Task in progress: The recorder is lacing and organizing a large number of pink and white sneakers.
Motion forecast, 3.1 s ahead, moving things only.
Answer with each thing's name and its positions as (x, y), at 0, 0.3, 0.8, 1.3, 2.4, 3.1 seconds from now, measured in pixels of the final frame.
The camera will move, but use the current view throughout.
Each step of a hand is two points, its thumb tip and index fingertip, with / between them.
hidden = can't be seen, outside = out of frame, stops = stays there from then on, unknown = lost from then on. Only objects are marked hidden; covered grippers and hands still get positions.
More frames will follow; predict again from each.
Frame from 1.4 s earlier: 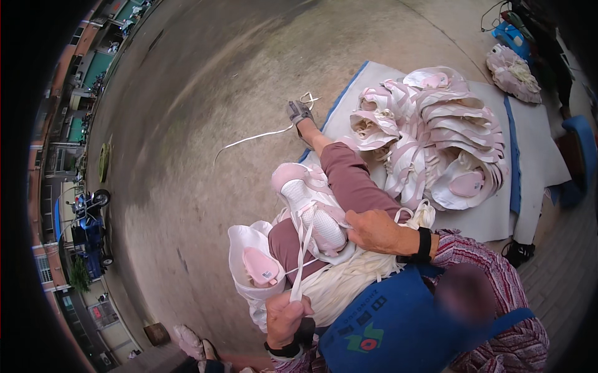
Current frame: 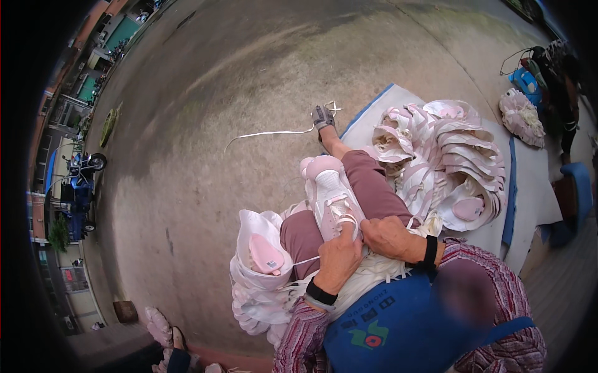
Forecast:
pink and white sneaker upper: (335, 200) (336, 208) (326, 218) (336, 201) stops
white flat shoelace: (347, 220) (334, 240) (357, 253) (345, 210) (335, 213) (348, 227)
left hand: (357, 237)/(348, 218) (335, 256)/(335, 258) (367, 290)/(375, 291) (358, 267)/(359, 262) (325, 214)/(320, 214) (343, 226)/(352, 225)
right hand: (368, 236)/(370, 231) (380, 228)/(383, 223) (395, 250)/(398, 240) (356, 224)/(362, 224) (360, 235)/(360, 241) (369, 248)/(366, 247)

